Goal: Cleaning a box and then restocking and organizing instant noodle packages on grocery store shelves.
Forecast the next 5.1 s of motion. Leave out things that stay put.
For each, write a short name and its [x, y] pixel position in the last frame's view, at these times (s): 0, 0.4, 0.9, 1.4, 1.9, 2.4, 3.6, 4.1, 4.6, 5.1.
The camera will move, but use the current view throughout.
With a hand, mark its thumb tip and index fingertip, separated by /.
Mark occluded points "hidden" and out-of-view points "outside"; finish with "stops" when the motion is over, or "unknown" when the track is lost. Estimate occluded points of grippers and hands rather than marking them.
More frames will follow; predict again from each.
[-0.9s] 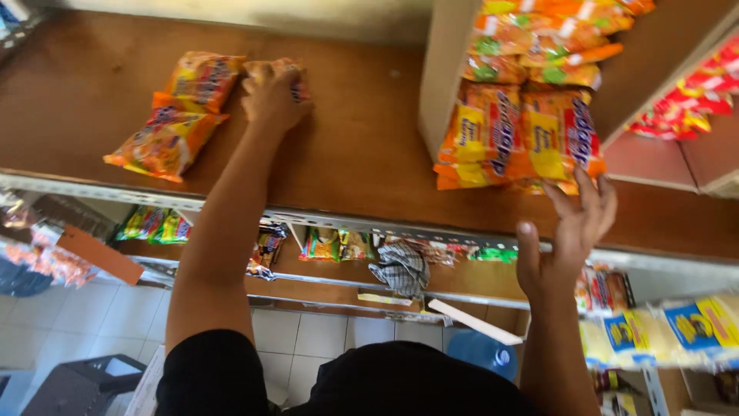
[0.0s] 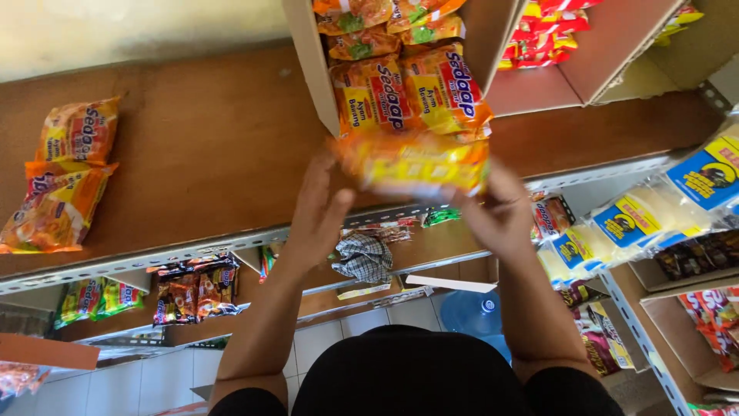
orange Sedaap noodle packet: [412, 164] [437, 57] [444, 53] [437, 46] [437, 46] [437, 46] [437, 46] [437, 46] [437, 46] hidden
orange Sedaap noodle packet: [53, 208] [53, 208] [53, 208] [39, 189] [312, 243] [418, 106] [375, 71] stops
orange Sedaap noodle packet: [78, 133] [78, 133] [78, 133] [78, 133] [78, 133] [78, 133] [73, 115] [268, 179] [451, 90] [432, 33]
left hand: [341, 188]/[354, 164] [388, 183]/[370, 135] [381, 186]/[356, 133] [101, 212]/outside [298, 296]/[246, 189] [344, 190]/[308, 135] [123, 137]/[42, 94] [246, 223]/[221, 149] [356, 170]/[331, 113] [384, 169]/[345, 119]
right hand: [440, 200]/[433, 173] [460, 96]/[447, 65] [423, 120]/[428, 83] [492, 181]/[485, 157] [387, 255]/[408, 203] [411, 162]/[413, 122] [444, 150]/[456, 118] [380, 211]/[399, 145] [456, 118]/[475, 84] [435, 82]/[431, 24]

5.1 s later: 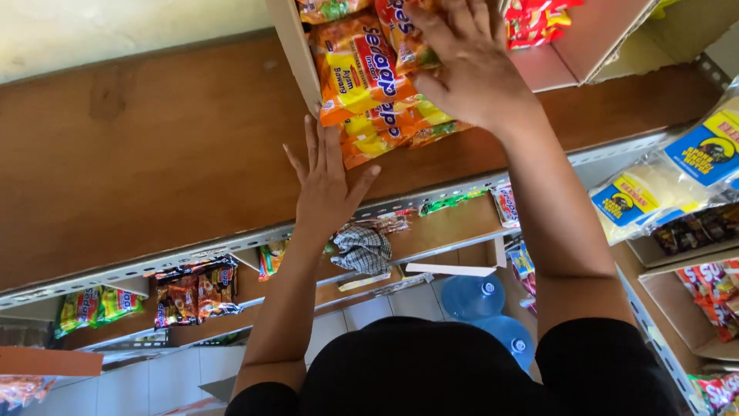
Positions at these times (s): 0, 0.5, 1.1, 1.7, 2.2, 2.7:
orange Sedaap noodle packet: [412, 30] [472, 60] [472, 60] hidden hidden hidden
left hand: [376, 169]/[333, 120] [355, 123]/[282, 66] [342, 53]/[328, 26] [326, 190]/[295, 149] [287, 232]/[255, 207] [290, 218]/[252, 194]
right hand: [422, 78]/[414, 18] [433, 97]/[483, 47] [446, 100]/[490, 66] [524, 141]/[559, 125] [465, 196]/[485, 179] [378, 272]/[379, 249]

